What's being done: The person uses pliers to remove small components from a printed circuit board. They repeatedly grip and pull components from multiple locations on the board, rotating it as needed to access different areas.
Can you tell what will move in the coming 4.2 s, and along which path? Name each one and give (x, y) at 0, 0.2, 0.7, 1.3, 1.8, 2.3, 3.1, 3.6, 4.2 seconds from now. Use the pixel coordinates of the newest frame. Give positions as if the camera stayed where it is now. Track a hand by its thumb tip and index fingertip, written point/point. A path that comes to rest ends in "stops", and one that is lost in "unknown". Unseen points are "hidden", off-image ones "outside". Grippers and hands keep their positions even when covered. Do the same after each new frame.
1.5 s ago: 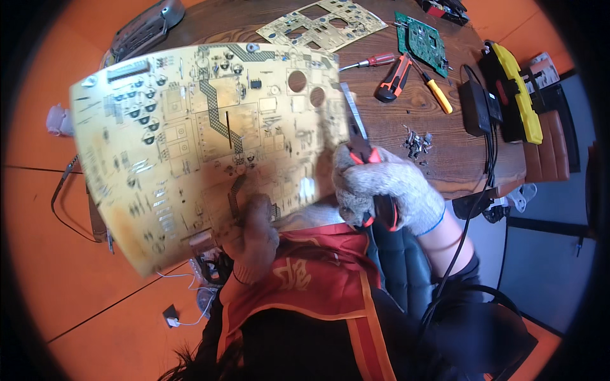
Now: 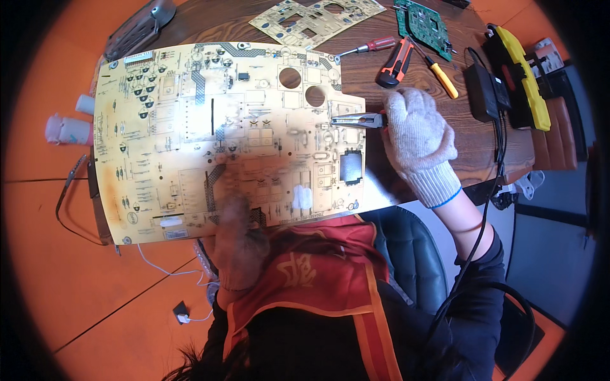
tan circuit board with two round holes: (229, 143) (231, 137) (212, 133) (241, 134) (273, 158) (295, 169) (298, 171) (315, 183) (311, 181)
red-handled needle-nose pliers: (374, 121) (374, 131) (380, 159) (404, 112) (398, 149) (386, 172) (387, 170) (374, 191) (379, 203)
left hand: (231, 196)/(222, 162) (231, 199)/(234, 156) (247, 197)/(230, 165) (224, 201)/(229, 163) (223, 188)/(252, 163) (242, 181)/(268, 162) (251, 171)/(268, 156) (275, 148)/(301, 143) (259, 149)/(286, 142)
right hand: (392, 129)/(392, 103) (387, 138)/(392, 122) (367, 180)/(379, 182) (426, 107)/(413, 78) (403, 117)/(391, 97) (385, 141)/(367, 131) (383, 144)/(368, 135) (349, 159)/(332, 158) (385, 177)/(376, 160)

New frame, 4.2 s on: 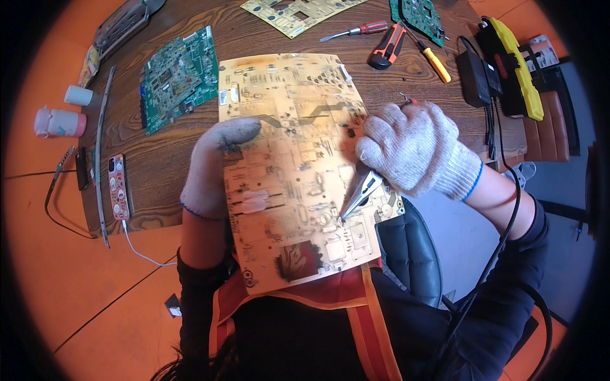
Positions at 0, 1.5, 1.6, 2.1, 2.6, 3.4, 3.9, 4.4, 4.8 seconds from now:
tan circuit board with two round holes: (300, 162) (354, 44) (399, 16) (431, 23) stops
yellow circuit board with square cutouts: (300, 11) (300, 11) (300, 11) (300, 11) (300, 11) (300, 7) (296, 98) (293, 201) (300, 184)
red-handled needle-nose pliers: (370, 183) (466, 109) (477, 94) (468, 82) (472, 102) (437, 184) (381, 201) (367, 218) (392, 223)
left hand: (247, 127)/(275, 121) (218, 127)/(238, 139) (212, 128)/(252, 132) (223, 164)/(244, 154) (224, 149)/(246, 142) (276, 34)/(251, 25) (291, 118)/(248, 111) (299, 222)/(265, 196) (243, 221)/(257, 201)
right hand: (376, 156)/(366, 139) (450, 95)/(442, 87) (464, 78)/(460, 73) (474, 60)/(469, 61) (476, 80)/(464, 75) (444, 171)/(437, 156) (375, 182)/(369, 170) (363, 202)/(363, 196) (374, 217)/(383, 209)

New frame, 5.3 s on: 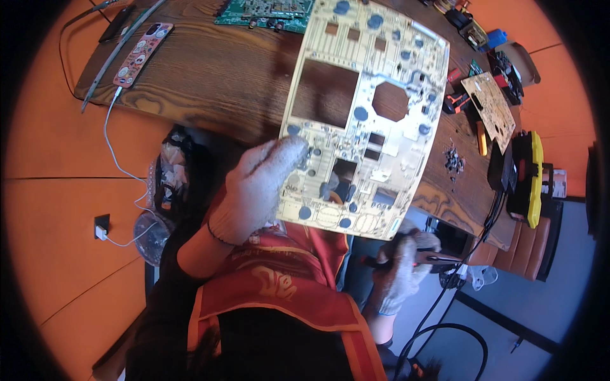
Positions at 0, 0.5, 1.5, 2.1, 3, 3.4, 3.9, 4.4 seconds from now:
yellow circuit board with square cutouts: (362, 119) (343, 37) (352, 37) (378, 55) (361, 53) (350, 53) (332, 32) (329, 37)
red-handled needle-nose pliers: (419, 258) (464, 178) (452, 169) (441, 204) (450, 182) (449, 167) (481, 164) (440, 81)
left hand: (290, 146)/(308, 145) (273, 83)/(308, 76) (269, 100)/(304, 100) (266, 85)/(297, 76) (268, 68)/(296, 64) (259, 71)/(292, 72) (251, 62)/(285, 68) (241, 57)/(272, 75)
right hand: (405, 242)/(421, 232) (450, 163)/(446, 153) (436, 171)/(449, 153) (412, 191)/(433, 184) (428, 172)/(443, 159) (421, 177)/(447, 151) (459, 159)/(475, 138) (460, 96)/(465, 59)

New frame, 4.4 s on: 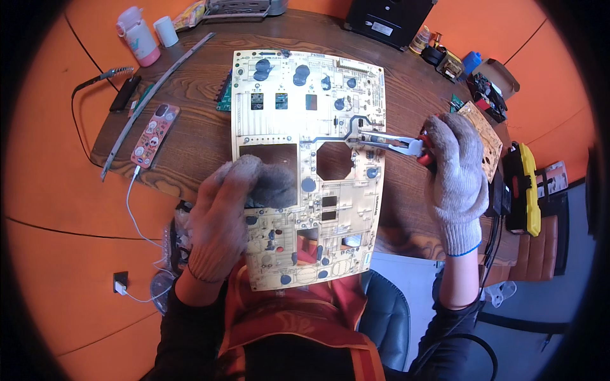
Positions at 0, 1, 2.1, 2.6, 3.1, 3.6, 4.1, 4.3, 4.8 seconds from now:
yellow circuit board with square cutouts: (308, 170) (326, 143) (359, 129) (349, 118) (342, 127) (337, 144) (334, 154) (325, 157) (319, 161)
red-handled needle-nose pliers: (414, 147) (420, 146) (405, 161) (390, 179) (384, 187) (395, 211) (390, 210) (422, 196) (435, 218)
left hand: (246, 164)/(272, 174) (276, 149)/(295, 162) (319, 143)/(327, 133) (299, 120)/(313, 121) (285, 130)/(308, 138) (276, 131)/(290, 148) (288, 129)/(298, 149) (279, 120)/(293, 147) (275, 124)/(288, 147)
right hand: (435, 153)/(433, 122) (441, 151)/(445, 121) (404, 181)/(413, 164) (373, 203)/(365, 190) (391, 207)/(356, 194) (409, 244)/(367, 230) (379, 234)/(395, 212) (403, 213)/(417, 205) (424, 230)/(425, 229)

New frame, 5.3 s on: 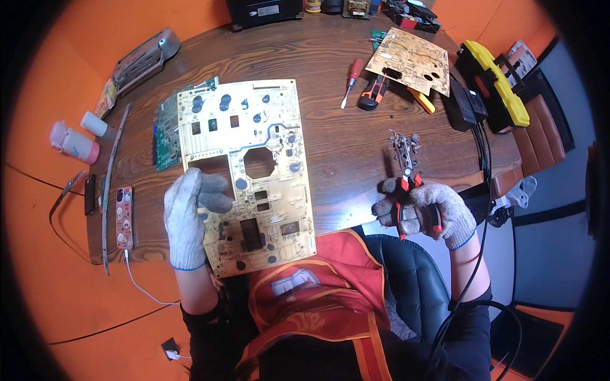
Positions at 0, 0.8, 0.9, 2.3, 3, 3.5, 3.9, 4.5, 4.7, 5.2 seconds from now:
yellow circuit board with square cutouts: (246, 176) (235, 190) (236, 190) (245, 197) (250, 197) (264, 204) (259, 204) stops
red-handled needle-nose pliers: (410, 181) (405, 200) (405, 199) (376, 157) (380, 188) (384, 168) (352, 151) (340, 151) (339, 154) (337, 173)
left hand: (191, 169)/(215, 180) (170, 214)/(202, 223) (170, 216)/(203, 224) (178, 237)/(211, 242) (187, 227)/(215, 234) (259, 242)/(232, 206) (227, 231)/(238, 213) (240, 250)/(243, 231) (239, 247)/(240, 228) (246, 245)/(243, 224)
right hand: (419, 194)/(389, 187) (412, 232)/(385, 197) (411, 233)/(384, 198) (393, 164)/(380, 126) (354, 219)/(353, 189) (360, 198)/(366, 173) (355, 157)/(358, 133) (356, 156)/(351, 132) (357, 164)/(352, 139) (344, 192)/(345, 164)

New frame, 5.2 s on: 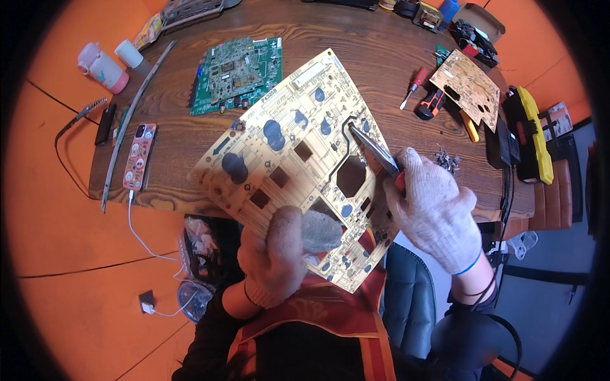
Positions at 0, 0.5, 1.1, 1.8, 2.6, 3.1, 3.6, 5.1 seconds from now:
yellow circuit board with square cutouts: (310, 174) (312, 168) (331, 163) (339, 173) (339, 172) (326, 169) (338, 164) (338, 171)
red-handled needle-nose pliers: (393, 170) (395, 184) (405, 148) (393, 156) (409, 184) (422, 187) (404, 151) (406, 185)
left hand: (281, 217)/(284, 194) (284, 209)/(285, 183) (317, 215)/(312, 195) (329, 218)/(322, 197) (333, 216)/(323, 196) (338, 211)/(327, 189) (335, 213)/(312, 192) (331, 215)/(320, 191)
right hand: (393, 190)/(404, 164) (384, 211)/(379, 206) (412, 168)/(420, 148) (403, 178)/(412, 162) (399, 213)/(399, 198) (409, 219)/(406, 194) (404, 170)/(418, 152) (402, 233)/(389, 208)

